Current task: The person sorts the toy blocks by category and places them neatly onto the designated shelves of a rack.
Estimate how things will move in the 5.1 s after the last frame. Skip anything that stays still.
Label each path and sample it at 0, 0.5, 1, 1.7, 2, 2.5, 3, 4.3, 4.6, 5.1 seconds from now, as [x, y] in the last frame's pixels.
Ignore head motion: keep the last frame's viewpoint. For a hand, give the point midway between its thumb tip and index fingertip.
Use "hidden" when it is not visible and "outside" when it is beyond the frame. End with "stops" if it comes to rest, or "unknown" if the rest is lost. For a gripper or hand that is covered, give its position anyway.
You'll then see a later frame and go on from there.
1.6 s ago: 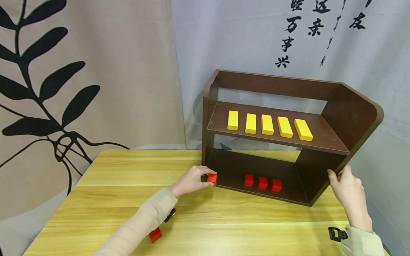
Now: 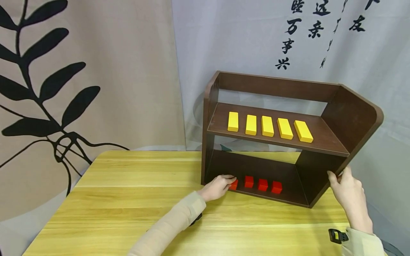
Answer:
red cube block: [155, 236] [155, 236] [155, 236] [155, 236] [155, 236] [155, 236] [155, 236] [178, 218] [189, 212] [207, 197]
left hand: [230, 181] [230, 189] [234, 189] [230, 192] [219, 191] [183, 205] [157, 225] [175, 218] [186, 212] [204, 197]

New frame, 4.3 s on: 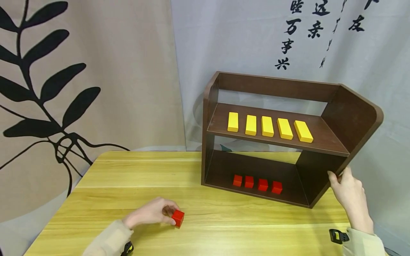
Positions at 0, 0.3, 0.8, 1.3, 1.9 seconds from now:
red cube block: [178, 218] [189, 212] [207, 197] [217, 185] [225, 181]
left hand: [175, 218] [186, 212] [204, 197] [214, 185] [222, 180]

